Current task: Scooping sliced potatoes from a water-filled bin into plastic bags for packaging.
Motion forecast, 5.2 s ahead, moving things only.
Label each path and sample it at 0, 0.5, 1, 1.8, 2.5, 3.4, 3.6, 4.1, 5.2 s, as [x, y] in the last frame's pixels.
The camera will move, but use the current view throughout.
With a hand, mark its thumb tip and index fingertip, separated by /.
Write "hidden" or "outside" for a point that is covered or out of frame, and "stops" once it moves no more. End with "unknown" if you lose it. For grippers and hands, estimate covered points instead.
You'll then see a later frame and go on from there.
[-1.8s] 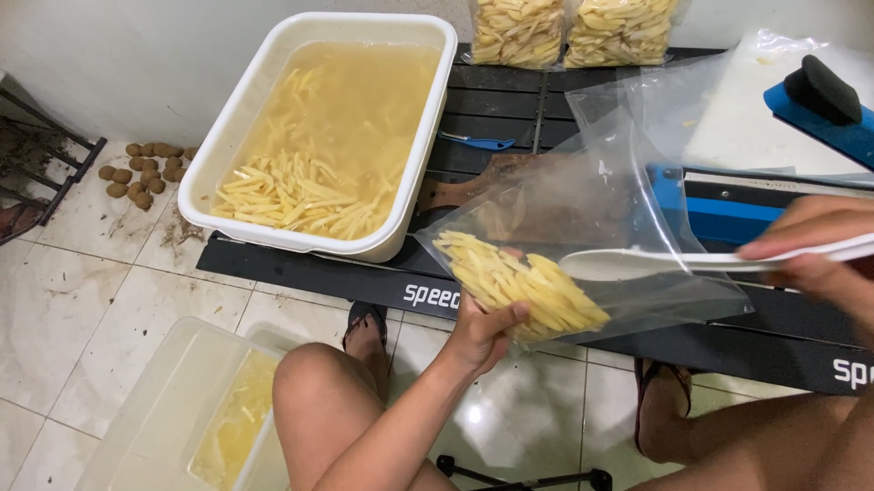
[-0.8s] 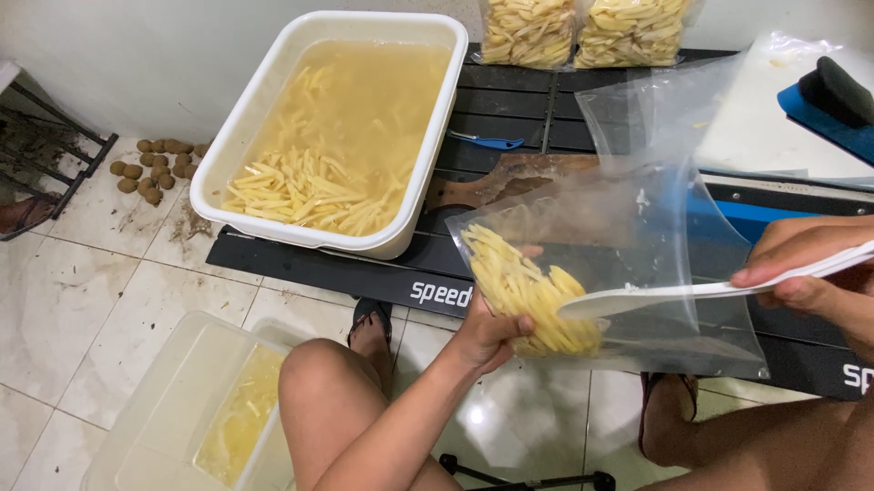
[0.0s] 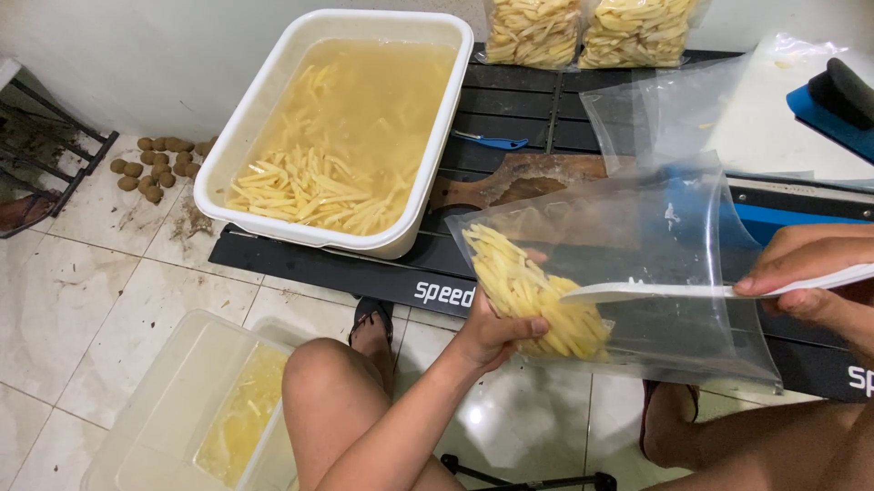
clear plastic bag partly filled with potato strips: [608, 273] [595, 287] [282, 230] [140, 237] [159, 228] [153, 226] [147, 224] [150, 224] [145, 217]
white plastic rice spoon: [703, 291] hidden hidden [366, 167] [367, 168] [360, 159] [363, 148] [371, 187] [345, 170]
left hand: [543, 326]/[538, 262] [528, 352]/[516, 269] [305, 345]/[275, 275] [168, 322]/[178, 270] [191, 314]/[199, 268] [182, 309]/[191, 266] [176, 316]/[190, 267] [177, 316]/[189, 268] [170, 297]/[175, 254]

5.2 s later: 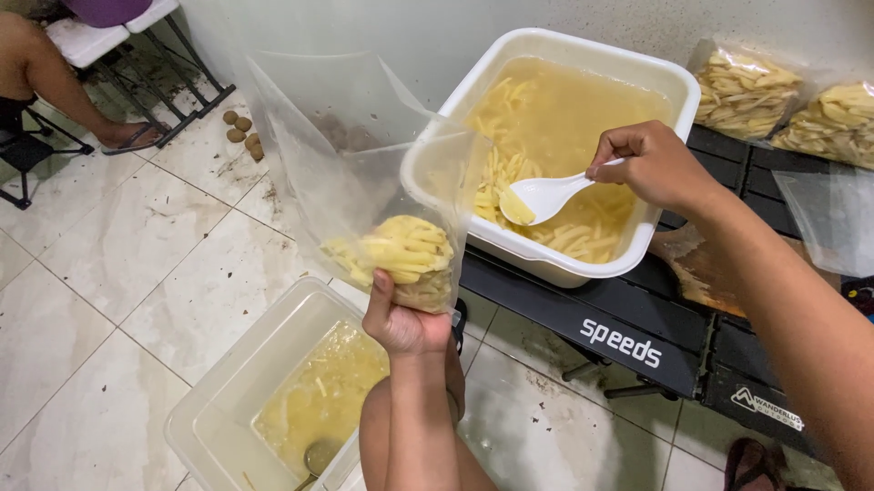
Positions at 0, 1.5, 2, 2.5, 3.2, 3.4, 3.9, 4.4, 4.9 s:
clear plastic bag partly filled with potato strips: [373, 184] [376, 183] [379, 183] [383, 183] [379, 183] [379, 183] [382, 183] [382, 182] [402, 177]
white plastic rice spoon: [564, 188] [571, 191] [607, 178] [588, 202] [573, 204] [579, 195] [591, 211] stops
left hand: [379, 268]/[377, 225] [382, 266]/[379, 225] [386, 268]/[392, 222] [391, 268]/[395, 224] [381, 262]/[379, 221] [386, 268]/[388, 223] [390, 266]/[390, 223] [391, 266]/[393, 223] [403, 261]/[407, 219]
right hand: [596, 172]/[592, 177] [602, 179]/[604, 181] [640, 164]/[639, 172] [605, 187]/[615, 183] [602, 189]/[606, 194] [611, 179]/[621, 192] [614, 195]/[629, 196] [616, 201]/[630, 200] [612, 200]/[631, 209]

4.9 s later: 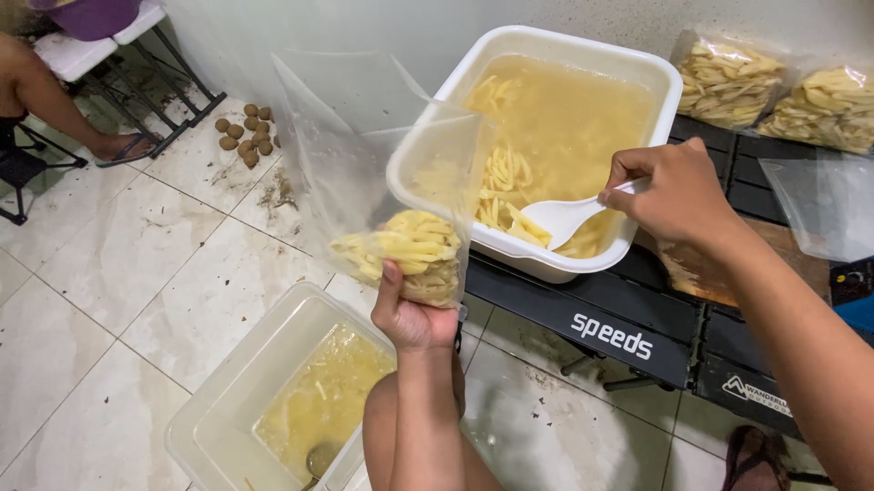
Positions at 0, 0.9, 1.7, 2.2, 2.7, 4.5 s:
clear plastic bag partly filled with potato strips: [386, 180] [417, 184] [426, 183] [578, 259] [759, 371] [811, 325]
white plastic rice spoon: [579, 211] [602, 213] [614, 202] outside hidden outside
left hand: [390, 263]/[394, 221] [414, 262]/[419, 224] [422, 255]/[406, 218] [540, 318]/[529, 263] [693, 411]/[669, 346] [732, 370]/[707, 318]
right hand: [599, 194]/[618, 202] [628, 193]/[642, 202] [655, 194]/[656, 198] outside unknown

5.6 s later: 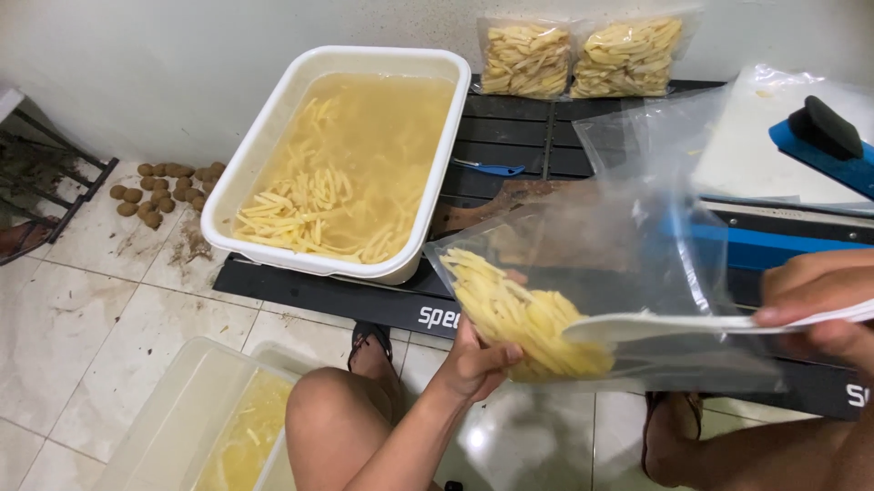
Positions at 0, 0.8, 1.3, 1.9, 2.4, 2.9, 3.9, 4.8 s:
clear plastic bag partly filled with potato strips: [594, 289] [162, 255] [70, 314] [86, 296] [27, 332] [71, 295] [60, 291] [62, 288]
white plastic rice spoon: [703, 325] [491, 164] [317, 216] [366, 101] [379, 105] [367, 165] [393, 159] [375, 185]
left hand: [521, 350]/[518, 284] [200, 328]/[221, 282] [144, 366]/[169, 318] [166, 368]/[194, 313] [124, 394]/[160, 327] [115, 382]/[125, 327] [112, 376]/[129, 326] [115, 370]/[134, 320]
right hand: [808, 329]/[749, 313] [551, 200]/[528, 182] [328, 201]/[346, 202] [372, 74]/[399, 94] [401, 88]/[398, 95] [376, 147]/[393, 157] [421, 127]/[440, 140] [393, 166]/[401, 178]

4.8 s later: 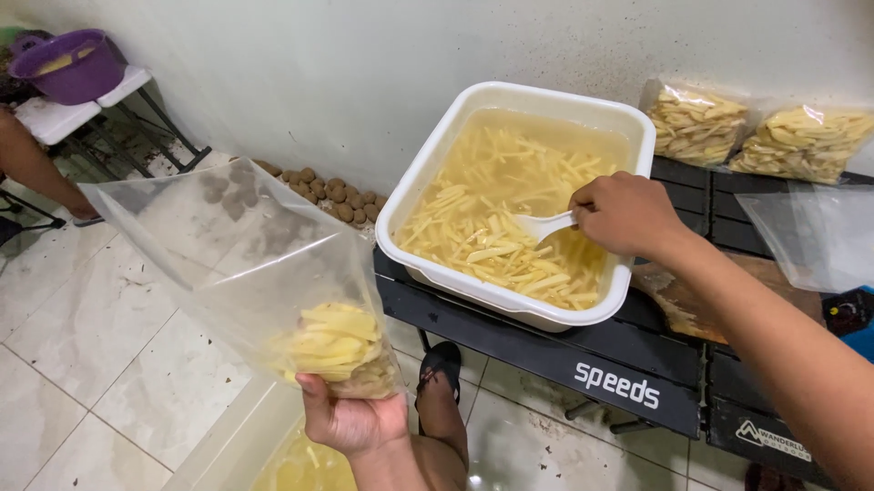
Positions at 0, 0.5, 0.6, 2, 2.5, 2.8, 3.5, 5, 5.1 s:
clear plastic bag partly filled with potato strips: [262, 276] [259, 279] [259, 279] [274, 271] [281, 269] [286, 268] [313, 261] [769, 403] [774, 405]
white plastic rice spoon: [550, 225] [570, 212] [573, 210] [552, 221] [580, 217] [571, 265] [572, 273] outside outside
left hand: [305, 376]/[306, 321] [301, 378]/[305, 325] [302, 378]/[307, 324] [314, 370]/[318, 318] [317, 365]/[324, 313] [321, 362]/[329, 313] [338, 350]/[346, 303] [711, 449]/[678, 371] [713, 447]/[681, 371]
right hand: [583, 210]/[577, 223] [621, 197]/[609, 216] [623, 194]/[614, 211] [608, 208]/[594, 225] [636, 196]/[625, 217] [621, 244]/[611, 250] [631, 263]/[619, 284] outside outside

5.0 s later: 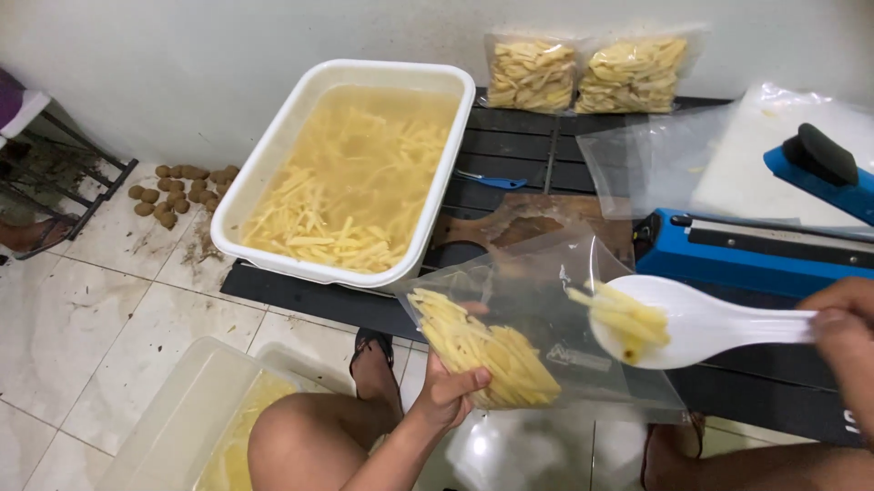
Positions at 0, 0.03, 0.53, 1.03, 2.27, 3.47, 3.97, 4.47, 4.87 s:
clear plastic bag partly filled with potato strips: [544, 327] [548, 328] [594, 336] [566, 302] [560, 285] [559, 285] [417, 253] [251, 193] [239, 186]
white plastic rice spoon: [724, 325] [718, 329] [655, 336] [676, 340] [706, 324] [698, 345] [540, 278] [343, 202] [323, 196]
left hand: [487, 374]/[482, 312] [490, 373]/[486, 311] [538, 377]/[535, 325] [516, 347]/[502, 302] [510, 342]/[498, 296] [506, 337]/[493, 293] [392, 303]/[370, 265] [239, 226]/[221, 196] [217, 212]/[206, 181]
right hand: [796, 307]/[786, 329] [796, 307]/[786, 329] [708, 329]/[691, 335] [698, 348]/[701, 338] [826, 356]/[776, 322] [798, 354]/[745, 336] [585, 284]/[570, 270] [387, 191]/[375, 186] [364, 184]/[355, 179]

